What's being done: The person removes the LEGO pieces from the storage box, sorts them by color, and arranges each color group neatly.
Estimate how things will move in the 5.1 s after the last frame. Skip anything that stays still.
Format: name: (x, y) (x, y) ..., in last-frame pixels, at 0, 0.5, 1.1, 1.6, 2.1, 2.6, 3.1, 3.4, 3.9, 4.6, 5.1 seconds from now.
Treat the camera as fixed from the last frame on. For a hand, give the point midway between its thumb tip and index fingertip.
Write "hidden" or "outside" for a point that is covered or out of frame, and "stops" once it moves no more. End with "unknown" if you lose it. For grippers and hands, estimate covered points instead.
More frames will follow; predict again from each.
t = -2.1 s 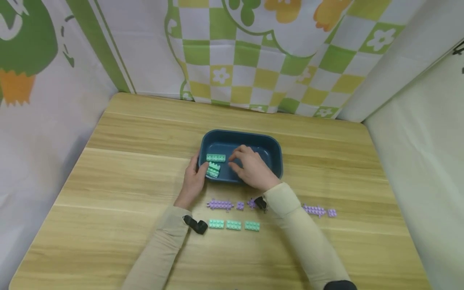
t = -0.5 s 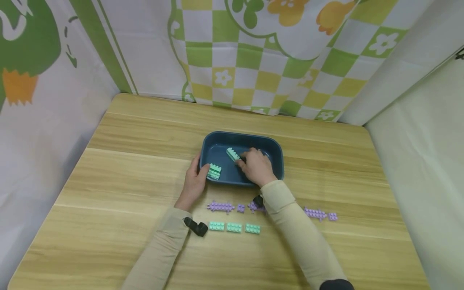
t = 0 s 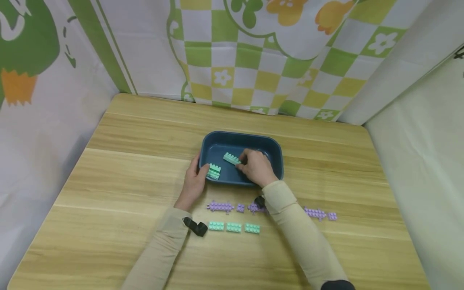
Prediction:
long mint green LEGO brick: (232, 160) (235, 156) (245, 162) (258, 174) (271, 191) (281, 209) (278, 219) (276, 222) (276, 224) stops
right hand: (241, 163) (242, 157) (252, 162) (265, 174) (279, 191) (288, 210) (285, 220) (283, 223) (282, 225) stops

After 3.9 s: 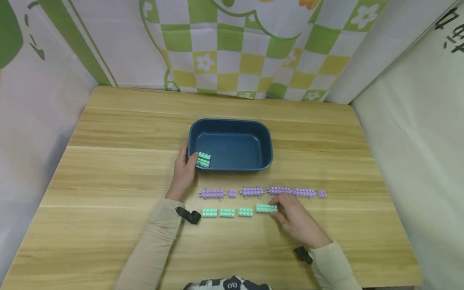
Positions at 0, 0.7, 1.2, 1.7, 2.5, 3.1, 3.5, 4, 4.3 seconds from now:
right hand: (273, 208) (273, 210) (272, 210) (273, 211) (248, 149) (206, 151) (209, 158) (212, 157) (215, 153)

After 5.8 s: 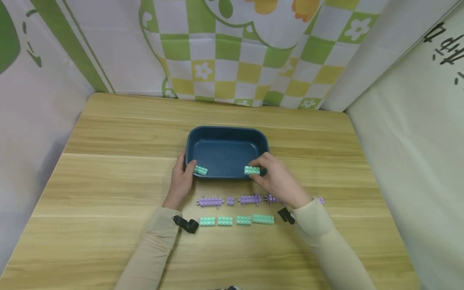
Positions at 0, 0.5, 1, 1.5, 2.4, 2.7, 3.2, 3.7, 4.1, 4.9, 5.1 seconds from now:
short mint green LEGO brick: (252, 171) (262, 180) (270, 193) (279, 202) (287, 218) stops
right hand: (252, 171) (261, 183) (269, 195) (278, 203) (286, 218) (286, 219) (285, 219) (284, 219) (285, 217) (246, 153) (227, 150)

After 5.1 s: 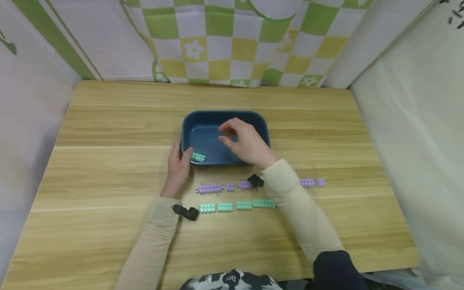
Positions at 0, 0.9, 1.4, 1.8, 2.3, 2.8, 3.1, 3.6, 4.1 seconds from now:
short mint green LEGO brick: (199, 158) (196, 156) (200, 154) (206, 152) (216, 147) (230, 146) (235, 148) (248, 154) (258, 160)
right hand: (223, 137) (200, 155) (202, 156) (208, 152) (217, 148) (230, 148) (236, 150) (248, 155) (260, 162)

